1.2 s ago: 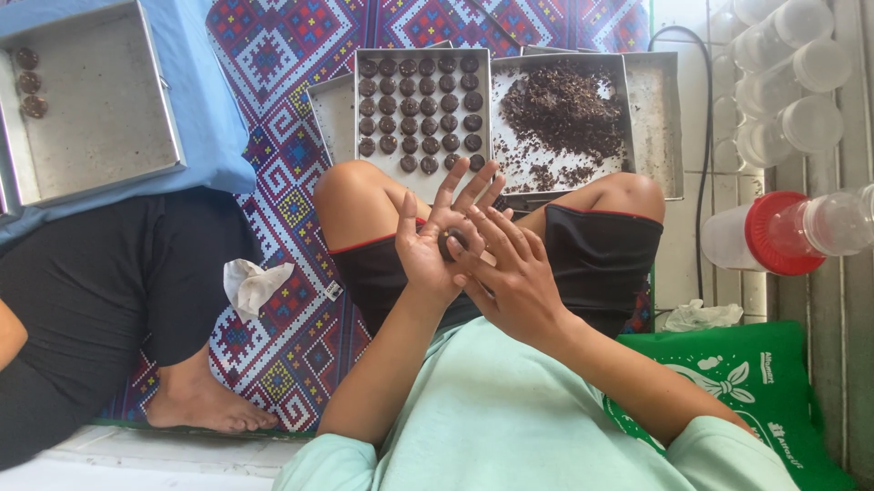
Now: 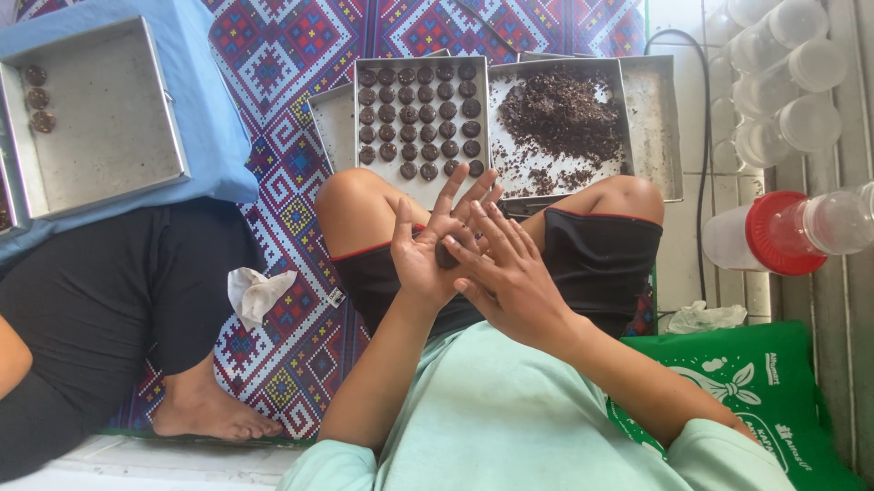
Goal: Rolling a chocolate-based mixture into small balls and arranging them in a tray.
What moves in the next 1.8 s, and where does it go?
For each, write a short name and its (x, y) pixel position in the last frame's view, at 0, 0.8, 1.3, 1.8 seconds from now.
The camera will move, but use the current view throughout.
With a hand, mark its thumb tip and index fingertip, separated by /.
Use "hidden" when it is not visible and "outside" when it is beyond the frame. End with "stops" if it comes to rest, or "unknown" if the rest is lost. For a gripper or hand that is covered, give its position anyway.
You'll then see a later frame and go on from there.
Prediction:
small chocolate dough ball: (448, 254) (459, 240) (451, 251) (482, 243)
left hand: (400, 198)/(460, 164) (408, 201)/(464, 171) (404, 196)/(463, 167) (453, 214)/(486, 214)
right hand: (456, 282)/(444, 238) (458, 249)/(457, 238) (458, 260)/(454, 232) (474, 253)/(482, 239)

